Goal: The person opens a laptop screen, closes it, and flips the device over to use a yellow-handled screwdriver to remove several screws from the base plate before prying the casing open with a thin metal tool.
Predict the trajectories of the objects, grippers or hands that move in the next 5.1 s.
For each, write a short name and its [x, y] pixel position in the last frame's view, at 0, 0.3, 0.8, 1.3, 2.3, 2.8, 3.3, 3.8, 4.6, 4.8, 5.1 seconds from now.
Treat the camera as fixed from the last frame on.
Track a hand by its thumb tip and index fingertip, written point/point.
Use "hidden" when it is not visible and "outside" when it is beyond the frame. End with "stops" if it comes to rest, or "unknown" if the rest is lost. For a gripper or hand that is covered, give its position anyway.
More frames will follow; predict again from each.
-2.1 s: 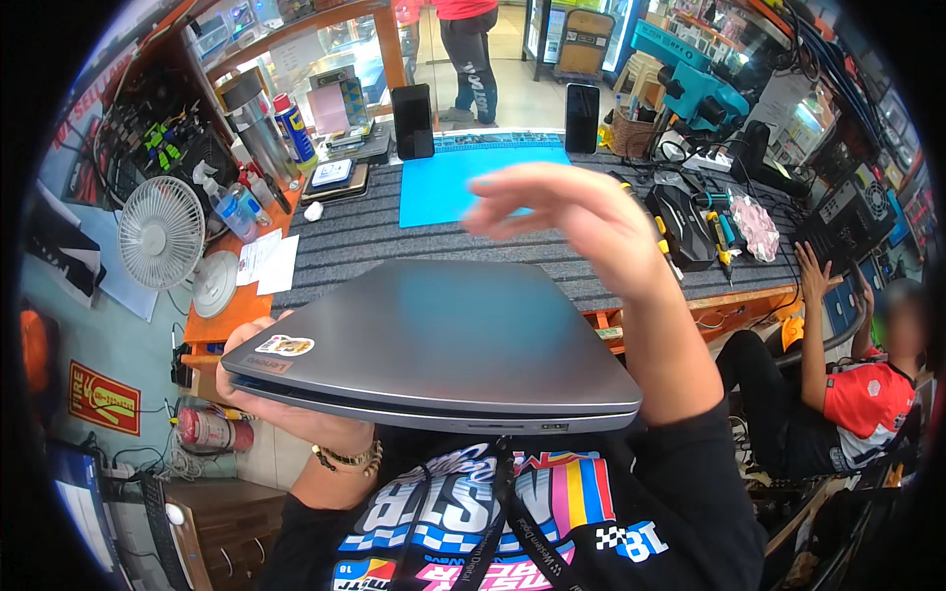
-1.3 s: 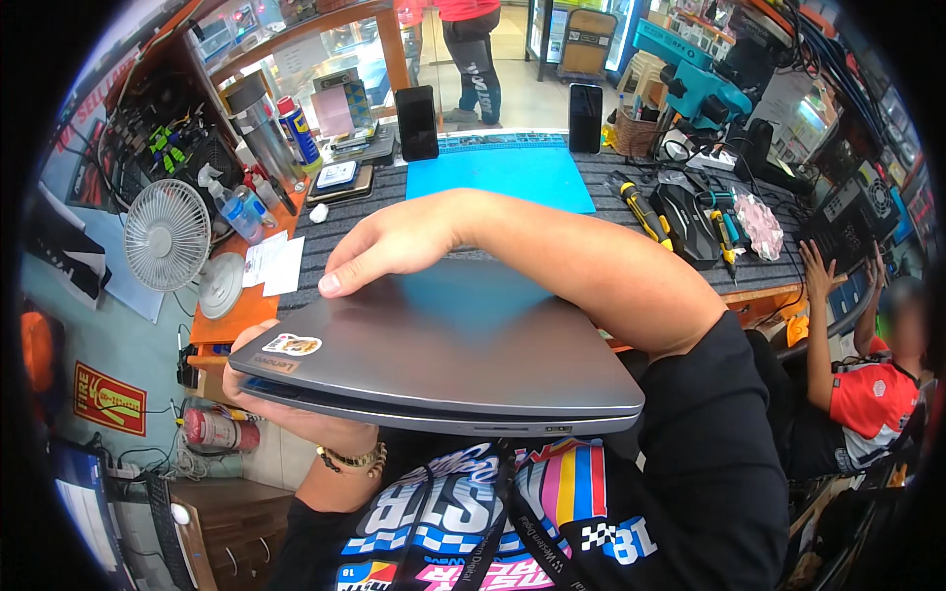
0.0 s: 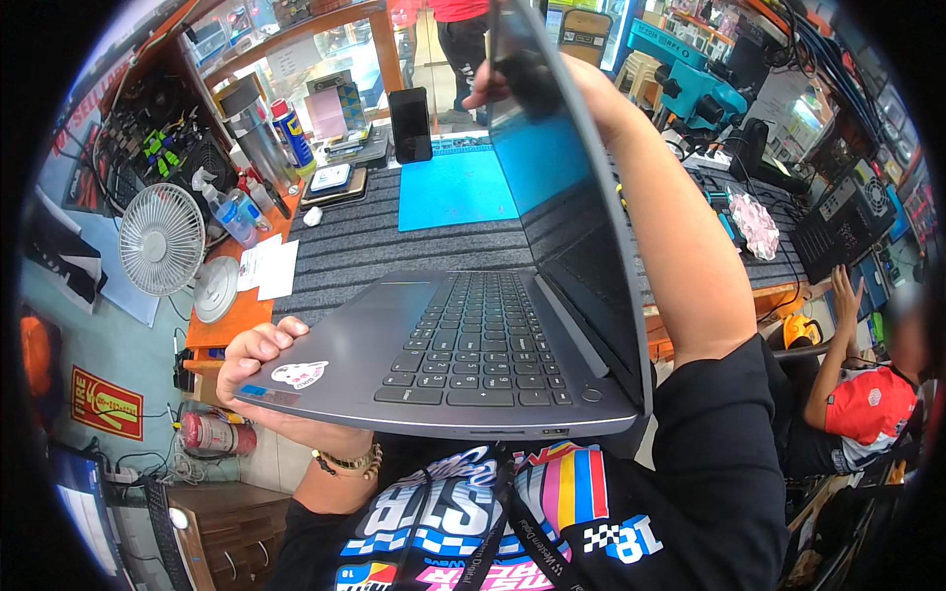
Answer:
gray Lenovo laptop: [495, 307] [520, 302] [528, 296] [536, 293] [530, 295] [526, 293] [554, 308] [600, 343] [589, 370] [588, 363] [583, 353]
left hand: [238, 382]/[259, 366] [236, 383]/[258, 367] [244, 369]/[259, 362] [245, 366]/[252, 363] [253, 359]/[249, 361] [299, 343]/[283, 301] [380, 425]/[344, 402] [418, 485]/[375, 460] [379, 492]/[347, 467] [378, 487]/[342, 460] [385, 475]/[348, 448]
right hand: [518, 43]/[478, 83] [597, 43]/[554, 79] [641, 55]/[580, 45] [758, 110]/outside [756, 103]/outside [728, 120]/outside [632, 271]/[612, 201] [631, 297]/[612, 232] [622, 305]/[593, 236] [617, 300]/[584, 225] [620, 294]/[576, 200]

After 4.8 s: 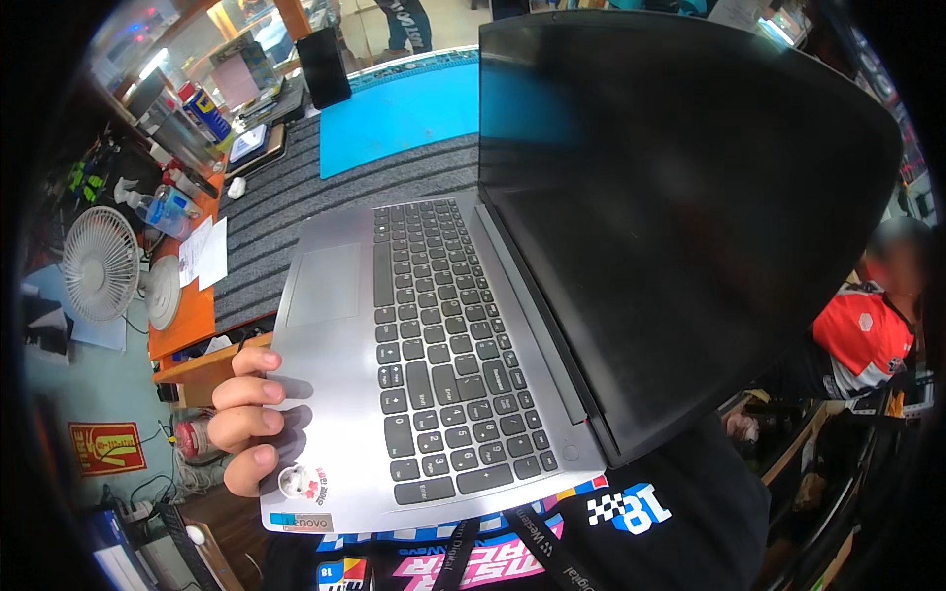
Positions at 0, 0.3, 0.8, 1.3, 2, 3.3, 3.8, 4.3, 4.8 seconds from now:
gray Lenovo laptop: [532, 295] [519, 285] [493, 282] [444, 255] [388, 252] [398, 102] [419, 90] [422, 133] [411, 154]
left hand: [321, 476]/[270, 455] [317, 464]/[263, 445] [304, 449]/[233, 416] [154, 301]/[157, 242] [167, 216]/[118, 179] [244, 122]/[189, 53] [436, 46]/outside [492, 89]/[443, 17] [378, 92]/[326, 106]
right hand: [564, 211]/[517, 130] [561, 200]/[497, 99] [583, 189]/[487, 74] [495, 125]/[432, 76] [417, 137]/[367, 128] [505, 174]/[496, 132] [541, 173]/[529, 122] [503, 194]/[493, 178] [527, 173]/[520, 175]

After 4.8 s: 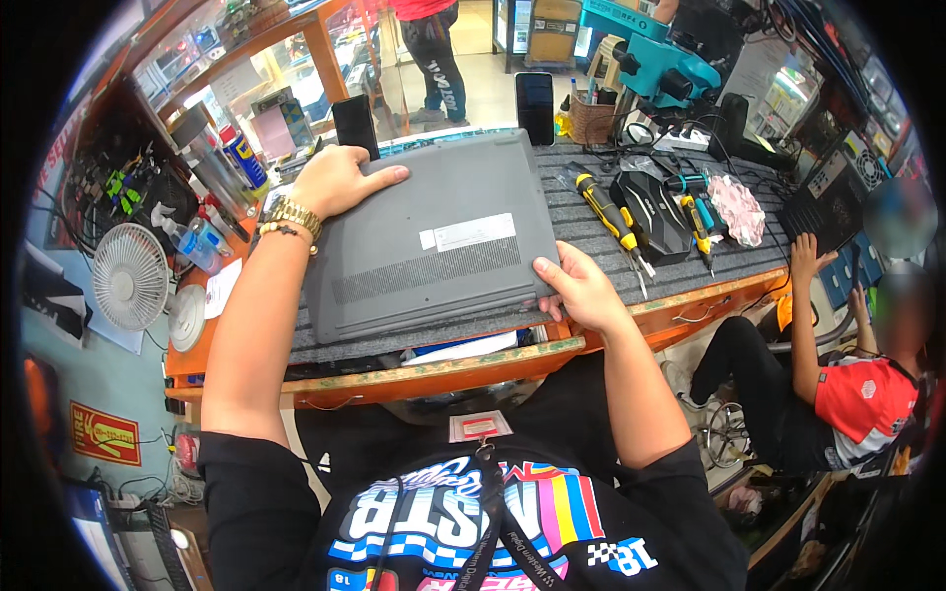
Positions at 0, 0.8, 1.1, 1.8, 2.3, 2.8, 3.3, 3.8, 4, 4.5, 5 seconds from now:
gray Lenovo laptop: [429, 236] [435, 259] [426, 260] stops
yellow and black electric screwdriver: [602, 207] [602, 207] [581, 187] [619, 135] [597, 138] [576, 143] [558, 144] [556, 146] [547, 141] [585, 146] [578, 147]
left hand: [402, 173]/[354, 178] [414, 203]/[373, 208] [416, 205]/[376, 204] [483, 246]/[475, 240] [489, 269]/[482, 252] [486, 263]/[477, 250] [486, 264]/[477, 251] [486, 263]/[477, 253] [487, 261]/[477, 250] [224, 170]/[196, 150] [151, 264]/[103, 244]
right hand: [535, 264]/[529, 263] [516, 266]/[557, 275] [591, 212]/[616, 197] [623, 129]/[621, 129] [606, 118]/[600, 121] [569, 128]/[583, 123] [550, 137]/[564, 131] [547, 138]/[562, 131] [538, 137]/[553, 128] [574, 137]/[584, 132] [566, 139]/[577, 131]

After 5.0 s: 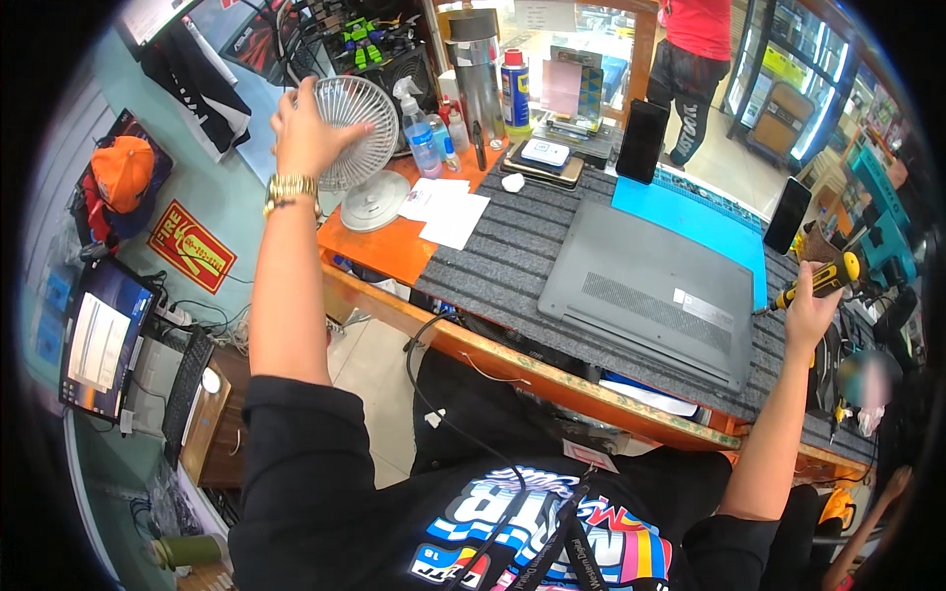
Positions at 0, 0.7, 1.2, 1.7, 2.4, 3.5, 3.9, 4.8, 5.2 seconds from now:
yellow and black electric screwdriver: [816, 284] [810, 271] [824, 273] [772, 224] [643, 168] [596, 155] [600, 155] [613, 159] [681, 172]
left hand: [363, 130]/[313, 79] [630, 212]/[620, 191] [627, 219]/[624, 206] [664, 262]/[666, 254] [576, 210]/[566, 216] [569, 214]/[564, 221] [571, 217]/[563, 217] [563, 210]/[558, 215] [560, 224]/[564, 219]
right hand: [805, 266]/[815, 264] [792, 253]/[806, 255] [813, 252]/[823, 256] [782, 195]/[783, 197] [617, 149]/[634, 146] [563, 157]/[592, 137] [565, 157]/[591, 138] [579, 152]/[608, 136] [667, 141]/[682, 145]

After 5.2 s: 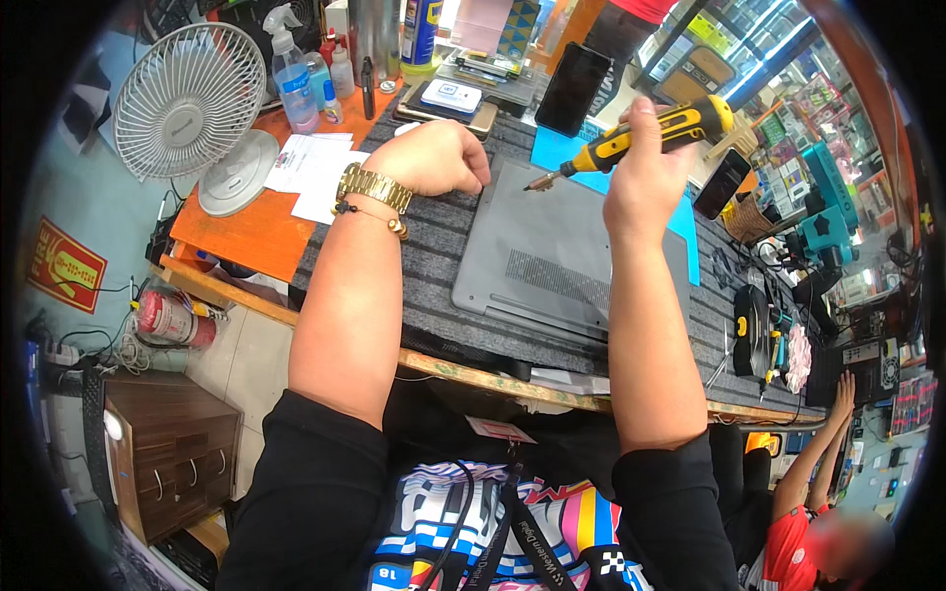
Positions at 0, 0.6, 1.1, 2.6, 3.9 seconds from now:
yellow and black electric screwdriver: [646, 139] [573, 124] [566, 118] [665, 164] [651, 162]
left hand: [477, 185]/[480, 177] [469, 195]/[465, 191] [470, 194]/[466, 189] [481, 196]/[486, 183] [467, 192]/[468, 171]
right hand: [638, 102]/[649, 108] [545, 100]/[568, 100] [529, 100]/[556, 97] [647, 133]/[662, 137] [636, 138]/[653, 126]

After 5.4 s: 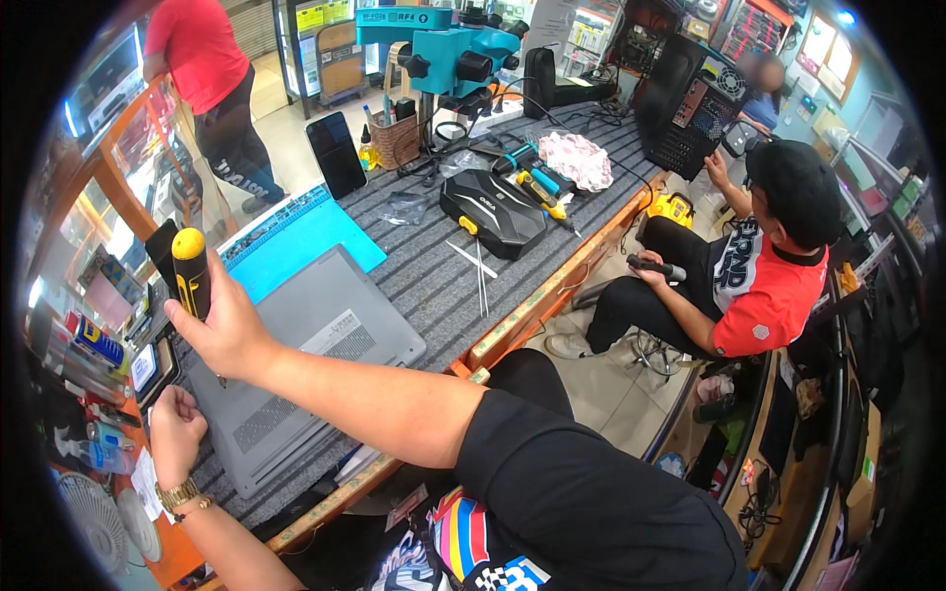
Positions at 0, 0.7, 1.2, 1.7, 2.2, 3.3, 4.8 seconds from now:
yellow and black electric screwdriver: [195, 288] [194, 282] [197, 282] [192, 298] [171, 325] [156, 350] [153, 353]
left hand: [192, 419]/[187, 409] [195, 418]/[185, 409] [186, 405]/[183, 399] [183, 395]/[184, 384] [172, 360]/[185, 363] [158, 355]/[184, 363] [158, 354]/[184, 360]
right hand: [173, 306]/[182, 249] [173, 303]/[183, 246] [171, 302]/[183, 247] [166, 321]/[175, 264] [150, 337]/[159, 311] [138, 366]/[143, 339] [138, 371]/[139, 340]

